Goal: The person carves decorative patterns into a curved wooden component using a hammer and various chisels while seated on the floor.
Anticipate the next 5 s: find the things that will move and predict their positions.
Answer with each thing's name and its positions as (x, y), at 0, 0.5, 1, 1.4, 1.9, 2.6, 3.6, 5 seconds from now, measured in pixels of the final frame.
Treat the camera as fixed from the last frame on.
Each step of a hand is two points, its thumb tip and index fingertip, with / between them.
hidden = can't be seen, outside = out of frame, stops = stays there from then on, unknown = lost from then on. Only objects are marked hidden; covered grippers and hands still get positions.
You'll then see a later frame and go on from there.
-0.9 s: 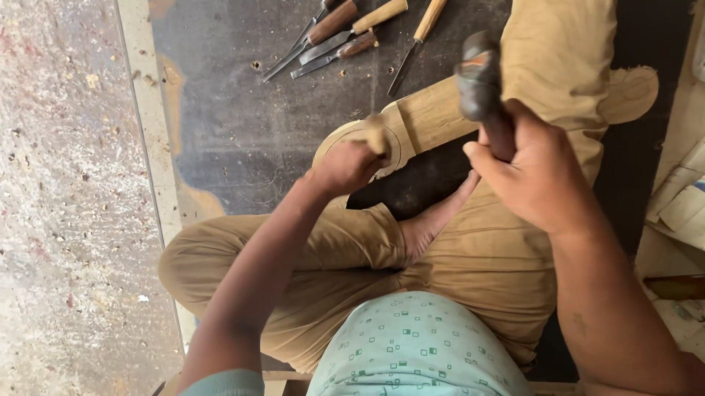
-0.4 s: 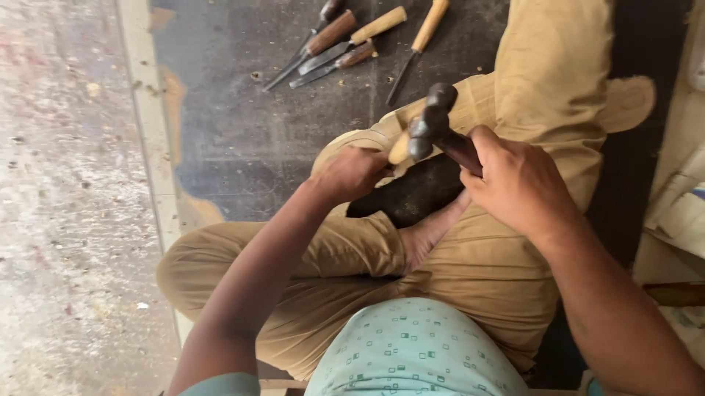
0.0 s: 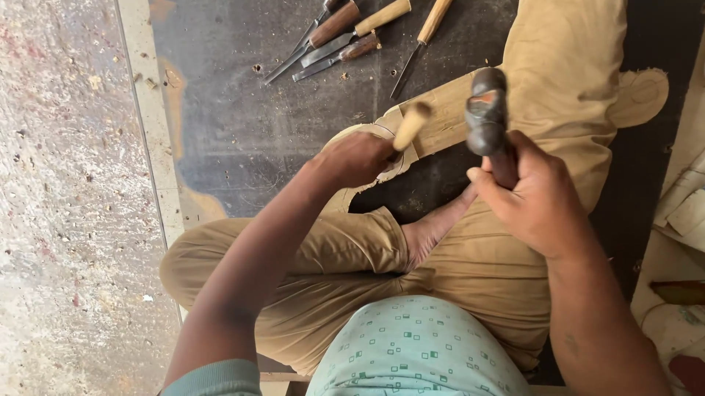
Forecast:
ball-peen hammer with dark handle: (496, 143) (468, 147) (582, 171) (491, 167) (527, 194) (499, 180) (472, 129) (450, 211)
chisel with round light wooden handle: (401, 141) (405, 157) (418, 154) (400, 158) (428, 166) (417, 166) (403, 151) (326, 182)
left hand: (389, 165)/(390, 162) (390, 168)/(393, 166) (389, 161)/(408, 161) (385, 168)/(391, 168) (399, 167)/(411, 171) (389, 166)/(415, 163) (391, 169)/(385, 163) (362, 169)/(357, 173)
right hand: (474, 173)/(489, 161) (473, 165)/(484, 166) (523, 193)/(542, 189) (480, 186)/(495, 182) (495, 218)/(508, 217) (480, 189)/(494, 178) (455, 158)/(471, 147) (433, 230)/(439, 224)

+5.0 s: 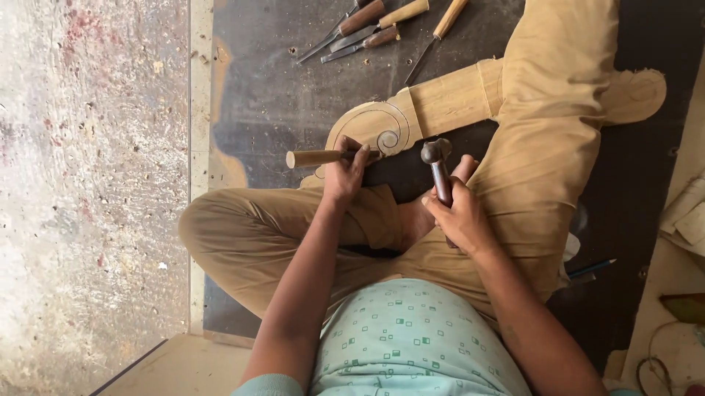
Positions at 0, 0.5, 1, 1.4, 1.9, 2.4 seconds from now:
ball-peen hammer with dark handle: (442, 181) (435, 151) (340, 164) (359, 165) (461, 136) (448, 133)
chisel with round light wooden handle: (333, 156) (338, 150) (330, 150) (323, 150) (313, 150) (264, 114)
left hand: (366, 147)/(361, 151) (373, 144)/(368, 148) (381, 154)/(375, 152) (398, 172)/(395, 167) (346, 162)/(338, 160) (296, 127)/(293, 130)
right hand: (426, 199)/(432, 195) (422, 180)/(434, 167) (361, 165)/(345, 142) (399, 162)/(389, 149) (453, 160)/(470, 129) (379, 150)/(384, 144)

